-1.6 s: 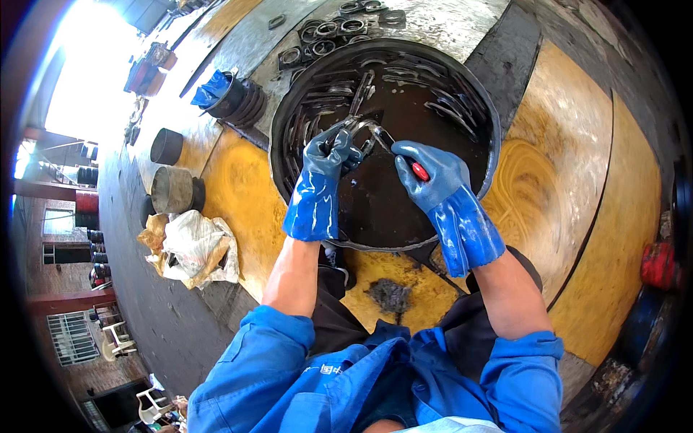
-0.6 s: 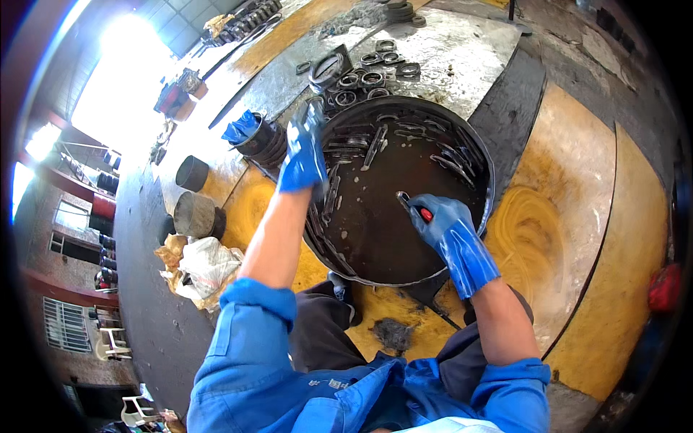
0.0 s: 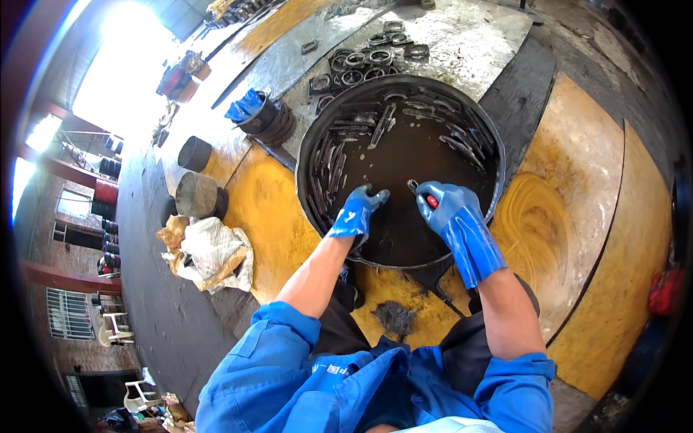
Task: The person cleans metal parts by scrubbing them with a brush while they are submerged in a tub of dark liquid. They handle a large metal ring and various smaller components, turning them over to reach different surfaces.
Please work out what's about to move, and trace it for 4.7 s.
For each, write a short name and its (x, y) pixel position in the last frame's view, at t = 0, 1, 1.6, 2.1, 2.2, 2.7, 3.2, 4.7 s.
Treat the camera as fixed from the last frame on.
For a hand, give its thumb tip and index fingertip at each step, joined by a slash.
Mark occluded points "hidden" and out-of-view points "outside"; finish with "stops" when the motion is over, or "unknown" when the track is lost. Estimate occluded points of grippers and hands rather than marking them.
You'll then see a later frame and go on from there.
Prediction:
red-handled brush: (422, 194) (420, 190) (417, 187) (432, 183) (424, 183) (425, 198) (406, 216) (418, 216)
flanged metal ring: hidden hidden hidden hidden (383, 238) (384, 208) (385, 208) (408, 198)
left hand: (386, 194)/(372, 186) (376, 238)/(371, 232) (358, 251)/(356, 249) (374, 251)/(370, 250) (387, 238)/(382, 234) (380, 202)/(386, 204) (395, 201)/(395, 199) (403, 215)/(399, 215)
right hand: (424, 198)/(424, 193) (422, 193)/(422, 188) (422, 190)/(423, 184) (430, 186)/(430, 182) (428, 185)/(428, 181) (423, 196)/(423, 194) (405, 222)/(405, 220) (417, 221)/(410, 212)

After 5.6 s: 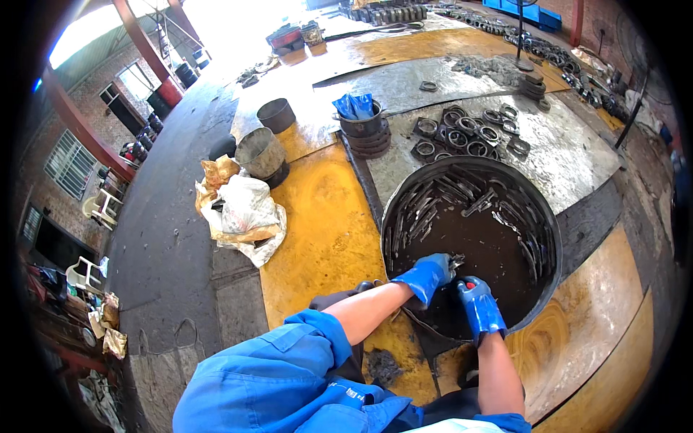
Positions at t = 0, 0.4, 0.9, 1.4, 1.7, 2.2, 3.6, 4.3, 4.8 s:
red-handled brush: (467, 285) (459, 288) (467, 276) (464, 273) (465, 262) (433, 287) (470, 281) (456, 282) (445, 305)
flanged metal ring: (454, 265) (457, 270) (442, 256) (432, 258) (426, 254) (406, 259) (424, 262) (431, 266) (429, 273)
left hand: (452, 272)/(448, 267) (458, 273)/(454, 271) (440, 261)/(434, 264) (438, 256)/(432, 263) (425, 248)/(421, 261) (392, 251)/(401, 245) (439, 258)/(438, 259) (438, 253)/(442, 272) (442, 256)/(437, 267)
right hand: (459, 285)/(461, 281) (460, 289)/(462, 281) (457, 294)/(454, 284) (464, 274)/(463, 272) (463, 263)/(464, 259) (431, 292)/(432, 283) (475, 280)/(473, 284) (451, 286)/(451, 278) (446, 314)/(443, 305)

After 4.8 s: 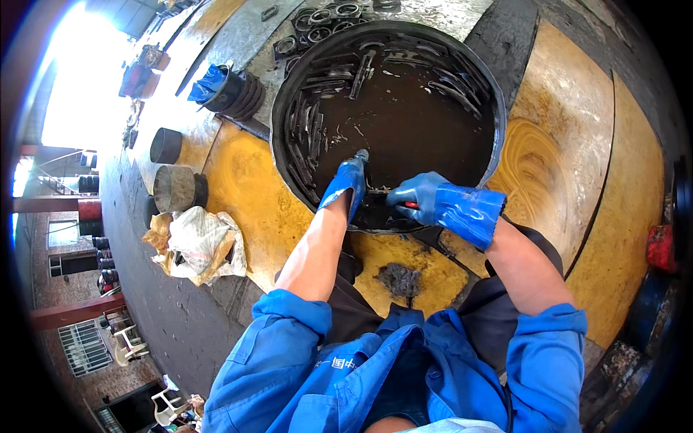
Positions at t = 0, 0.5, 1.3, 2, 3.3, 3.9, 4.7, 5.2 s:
red-handled brush: (394, 199) (403, 141) (399, 140) (393, 146) (406, 136) (407, 140) (382, 166) (393, 189)
flanged metal ring: (363, 175) (372, 156) (352, 124) (346, 121) (369, 130) (365, 141) (357, 167) (359, 172)
left hand: (361, 152)/(368, 164) (365, 143)/(373, 137) (326, 129)/(334, 119) (321, 142)/(328, 131) (334, 140)/(344, 131) (343, 140)/(351, 129) (344, 175)/(337, 165) (343, 173)/(335, 166)
right hand: (401, 207)/(391, 201) (411, 155)/(399, 144) (404, 146)/(398, 137) (397, 151)/(388, 143) (408, 130)/(403, 130) (411, 137)/(410, 133) (381, 174)/(376, 167) (405, 201)/(395, 192)

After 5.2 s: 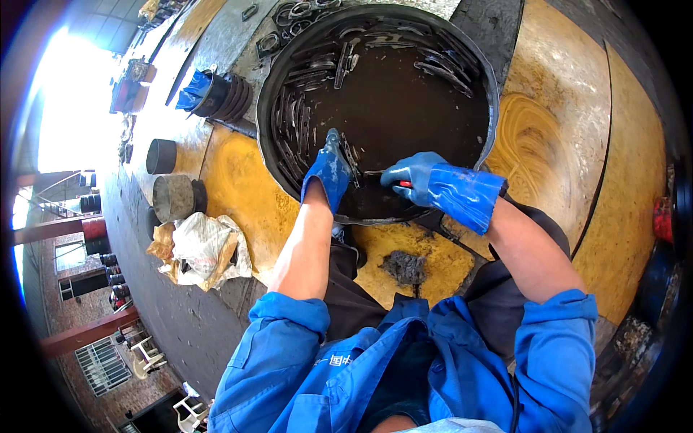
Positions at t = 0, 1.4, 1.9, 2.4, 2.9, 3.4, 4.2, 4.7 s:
red-handled brush: (384, 178) (379, 129) (391, 103) (390, 130) (385, 139) (400, 120) (376, 153) (382, 136)
flanged metal ring: (350, 162) (348, 149) (352, 140) (330, 114) (323, 112) (339, 117) (363, 137) (357, 133)
left hand: (334, 166)/(325, 159) (348, 145)/(353, 141) (336, 125)/(343, 126) (314, 131)/(325, 132) (304, 131)/(316, 134) (309, 122)/(322, 128) (339, 124)/(362, 132) (339, 121)/(354, 123)
right hand: (398, 189)/(386, 180) (384, 136)/(377, 129) (398, 110)/(389, 101) (395, 134)/(386, 125) (396, 150)/(384, 139) (412, 129)/(401, 118) (386, 165)/(374, 156) (397, 153)/(385, 144)

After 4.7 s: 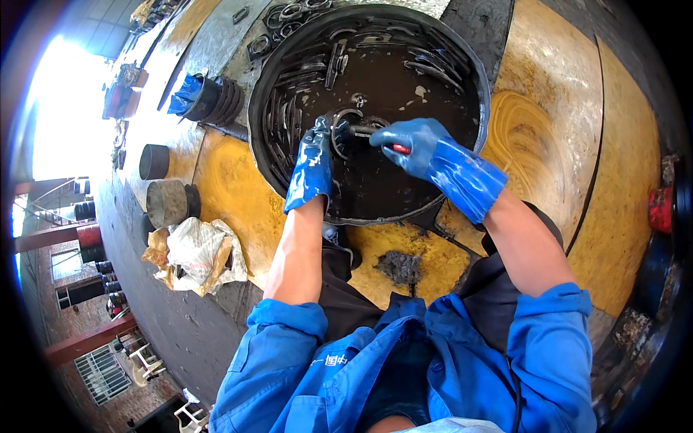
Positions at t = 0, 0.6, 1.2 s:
red-handled brush: (372, 135) (377, 125) (409, 112)
flanged metal ring: (348, 133) (350, 136) (366, 141)
left hand: (330, 122)/(345, 124) (324, 139)/(326, 125) (365, 141)/(363, 136)
right hand: (388, 152)/(377, 144) (380, 132)/(373, 124) (416, 113)/(411, 105)

